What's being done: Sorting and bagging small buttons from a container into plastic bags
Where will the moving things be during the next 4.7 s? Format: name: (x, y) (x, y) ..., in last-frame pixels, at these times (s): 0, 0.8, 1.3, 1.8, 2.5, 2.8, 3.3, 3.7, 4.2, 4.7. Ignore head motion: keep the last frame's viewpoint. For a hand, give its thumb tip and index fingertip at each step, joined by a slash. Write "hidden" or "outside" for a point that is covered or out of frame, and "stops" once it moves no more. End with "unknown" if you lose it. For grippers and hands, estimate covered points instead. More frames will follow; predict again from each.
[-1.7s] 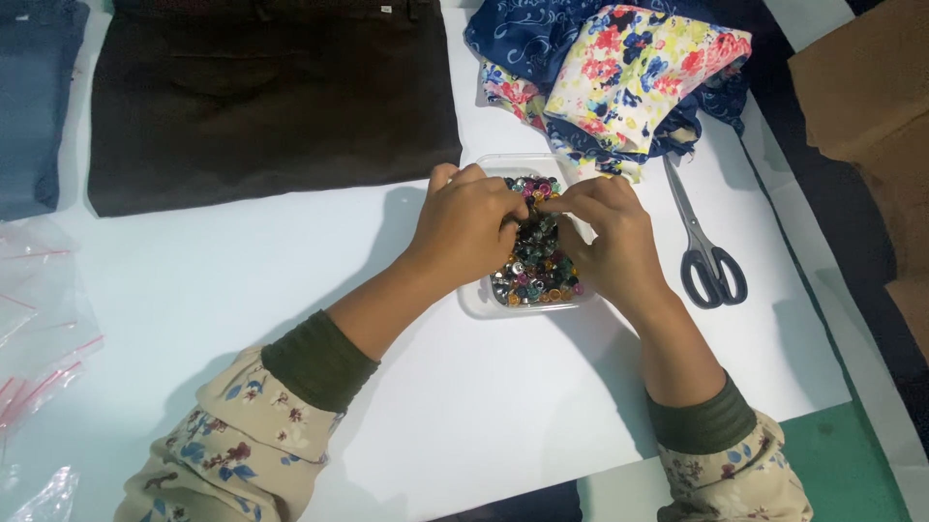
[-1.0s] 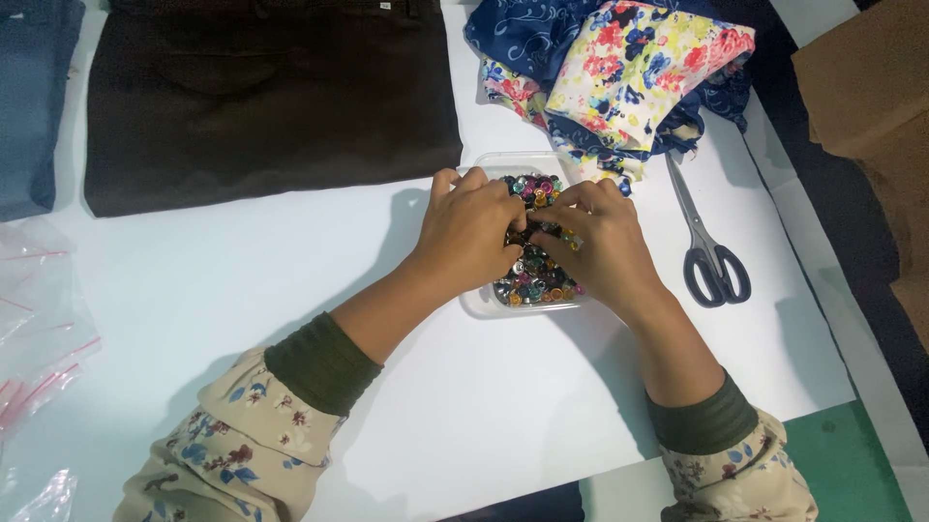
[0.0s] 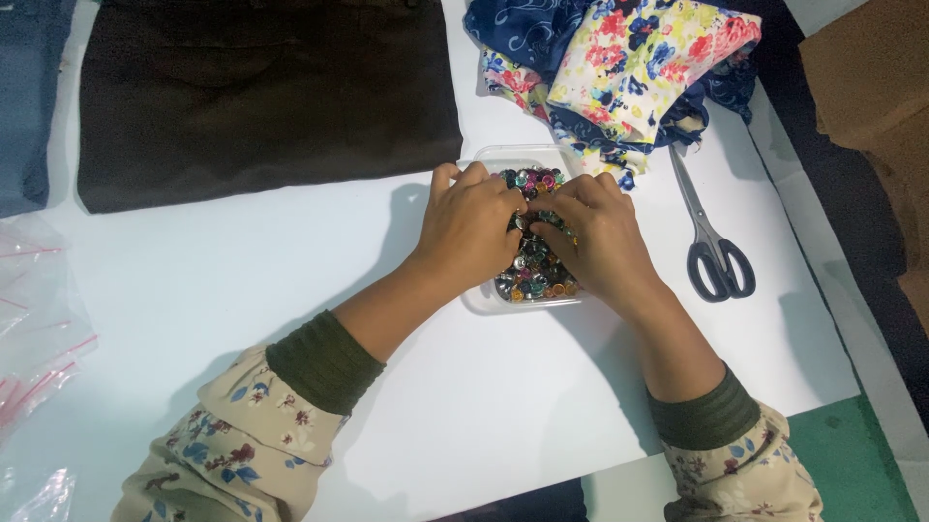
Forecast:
left hand: (514, 232)/(519, 213) (512, 225)/(523, 214) (510, 213)/(531, 187) (394, 277)/(400, 262) (397, 277)/(413, 258) (475, 264)/(487, 252) (502, 231)/(502, 237) (506, 236)/(509, 236) (511, 247)/(505, 242) (500, 242)/(502, 244)
right hand: (539, 227)/(533, 204) (545, 224)/(541, 212) (548, 212)/(546, 194) (405, 319)/(402, 319) (432, 299)/(439, 301) (537, 275)/(528, 261) (543, 284)/(540, 271) stops

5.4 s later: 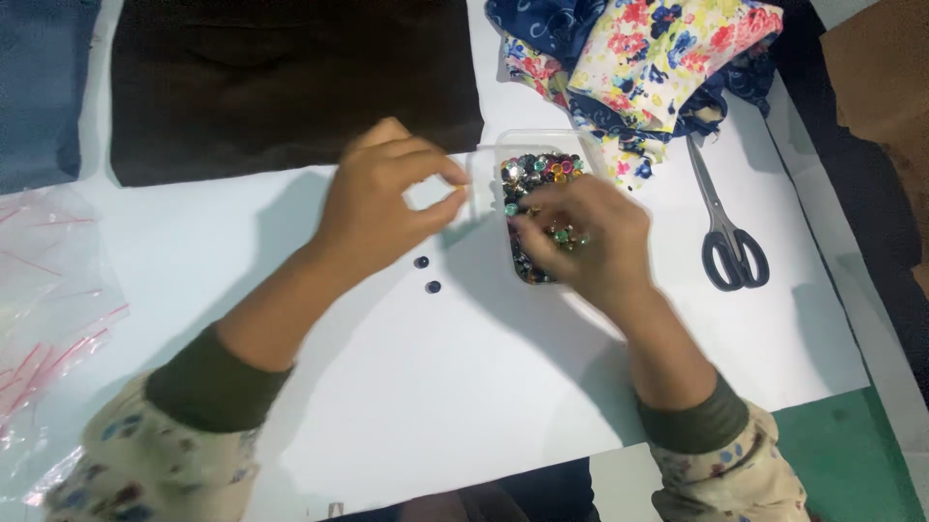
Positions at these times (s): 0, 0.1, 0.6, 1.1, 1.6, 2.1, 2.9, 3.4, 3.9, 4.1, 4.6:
small black button: (421, 262) (421, 262) (421, 262) (421, 262) (415, 260) (390, 243) (351, 216) stops
small black button: (514, 225) (452, 250) (370, 207) stops
small yellow button: (464, 188) (402, 199) (335, 218) (333, 218) (331, 218) (306, 192) hidden hidden hidden hidden hidden
left hand: (463, 192)/(460, 184) (403, 206)/(401, 199) (329, 218)/(330, 205) (334, 227)/(339, 212) (332, 223)/(340, 203) (305, 197)/(306, 175) (549, 232)/(550, 185) (529, 235)/(527, 232) (527, 229)/(526, 233) (528, 230)/(530, 231) (478, 230)/(483, 218)
right hand: (518, 221)/(520, 202) (457, 260)/(452, 245) (375, 214)/(368, 201) (398, 221)/(388, 206) (411, 269)/(406, 255) (338, 223)/(333, 224) (557, 207)/(561, 186) (572, 228)/(561, 209) (567, 236)/(557, 218) (569, 234)/(558, 219) (557, 208)/(545, 195)

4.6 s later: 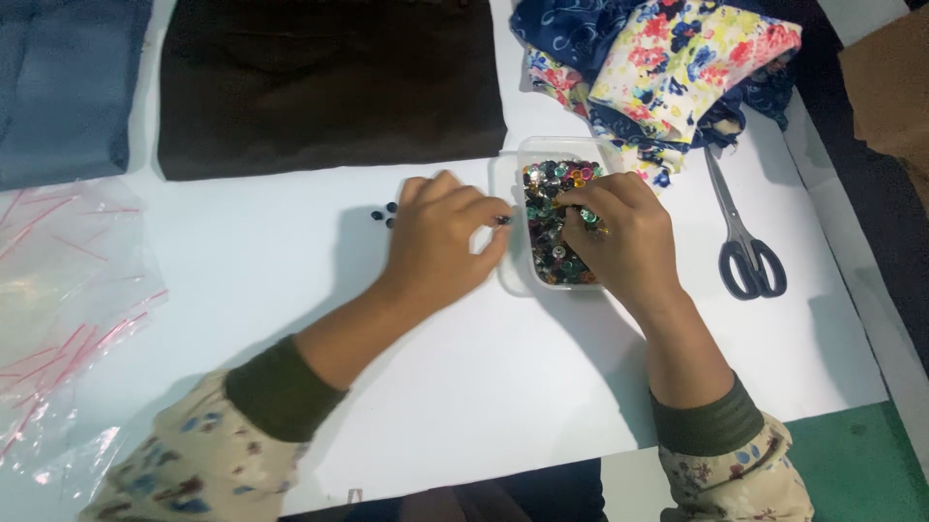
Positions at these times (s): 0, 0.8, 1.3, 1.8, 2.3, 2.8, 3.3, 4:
small black button: (504, 220) (365, 210) stops
left hand: (498, 230)/(504, 218) (355, 212)/(361, 203) (355, 216)/(362, 194) (463, 226)/(478, 217) (554, 204)/(564, 201) (546, 195)/(550, 188) (557, 177)/(565, 173) (541, 191)/(556, 184)
right hand: (574, 212)/(563, 199) (396, 219)/(388, 214) (404, 209)/(393, 202) (593, 181)/(583, 166) (596, 196)/(583, 182) (574, 204)/(572, 187) (579, 200)/(577, 187) (558, 205)/(558, 188)

